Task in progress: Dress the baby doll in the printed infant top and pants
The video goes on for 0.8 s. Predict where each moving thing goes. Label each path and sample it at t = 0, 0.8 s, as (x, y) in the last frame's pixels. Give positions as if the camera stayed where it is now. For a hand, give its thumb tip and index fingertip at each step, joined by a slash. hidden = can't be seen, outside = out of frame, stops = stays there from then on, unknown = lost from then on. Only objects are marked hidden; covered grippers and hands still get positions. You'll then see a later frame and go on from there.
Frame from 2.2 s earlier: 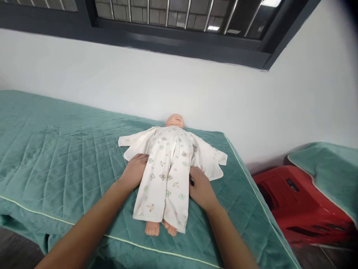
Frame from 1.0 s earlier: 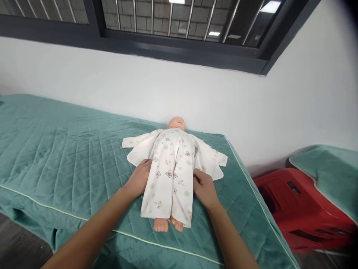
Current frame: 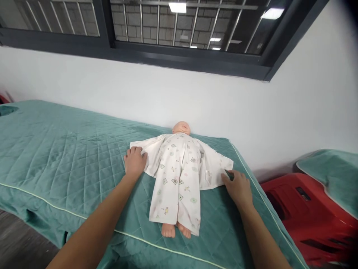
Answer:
right hand: (223, 174)/(227, 172) (191, 169)/(194, 176)

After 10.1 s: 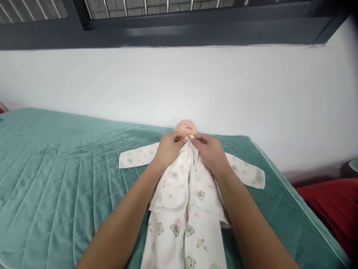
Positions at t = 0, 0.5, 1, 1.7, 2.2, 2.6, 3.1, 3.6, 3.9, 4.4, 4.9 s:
left hand: (186, 139)/(189, 139) (185, 142)/(186, 139) (187, 139)/(186, 138) (186, 142)/(193, 143) (180, 140)/(187, 139) (178, 143)/(186, 144) (188, 155)/(190, 157) (189, 151)/(190, 154) (188, 153)/(187, 155) (183, 153)/(186, 149) (185, 155)/(187, 157)
right hand: (193, 138)/(190, 140) (191, 140)/(188, 139) (187, 145)/(188, 142) (191, 144)/(190, 146) (191, 146)/(184, 146) (193, 157)/(190, 147) (190, 157)/(193, 157) (193, 154)/(192, 152) (188, 158)/(190, 154) (186, 164)/(188, 153) (194, 167)/(199, 173)

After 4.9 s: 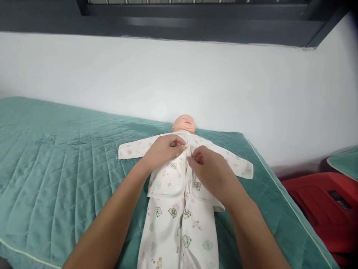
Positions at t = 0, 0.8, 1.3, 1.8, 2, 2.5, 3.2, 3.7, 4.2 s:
right hand: (192, 157)/(197, 163) (189, 148)/(189, 146) (186, 150)/(190, 146) (184, 153)/(189, 143) (184, 153)/(188, 143) (188, 149)/(188, 145) (190, 147)/(193, 147) stops

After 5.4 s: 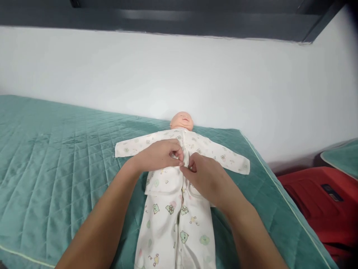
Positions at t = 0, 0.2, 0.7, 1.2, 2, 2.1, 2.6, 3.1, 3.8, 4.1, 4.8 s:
left hand: (180, 162)/(182, 164) (180, 161)/(180, 165) (189, 160)/(185, 161) (186, 161)/(183, 162) (182, 163)/(182, 160) (181, 163)/(182, 160) (179, 162)/(182, 160) (175, 165)/(181, 160) (177, 164)/(182, 163) (181, 143)/(184, 141) (174, 141)/(185, 142)
right hand: (184, 166)/(196, 173) (189, 163)/(202, 171) (187, 159)/(193, 171) (189, 157)/(191, 172) (190, 155)/(189, 160) (191, 155)/(190, 160) (187, 160)/(190, 161) (184, 162)/(191, 161) (195, 150)/(196, 152) (201, 149)/(199, 147) (191, 153)/(187, 147)

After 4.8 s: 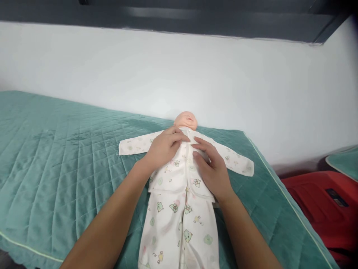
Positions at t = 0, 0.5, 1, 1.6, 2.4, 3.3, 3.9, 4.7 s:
white printed infant top: (186, 161) (185, 161) (186, 160) (185, 161) (186, 160) (184, 159) (186, 171) (183, 178)
left hand: (179, 141)/(190, 142) (179, 140)/(188, 143) (180, 137)/(188, 136) (189, 140)/(191, 129) (187, 138)/(191, 131) (125, 156)/(124, 146) (178, 190)/(180, 183) (141, 268)/(153, 245)
right hand: (196, 154)/(192, 147) (195, 153)/(191, 145) (199, 150)/(197, 144) (191, 146)/(191, 133) (197, 139)/(194, 135) (238, 178)/(244, 167) (206, 193)/(197, 185) outside

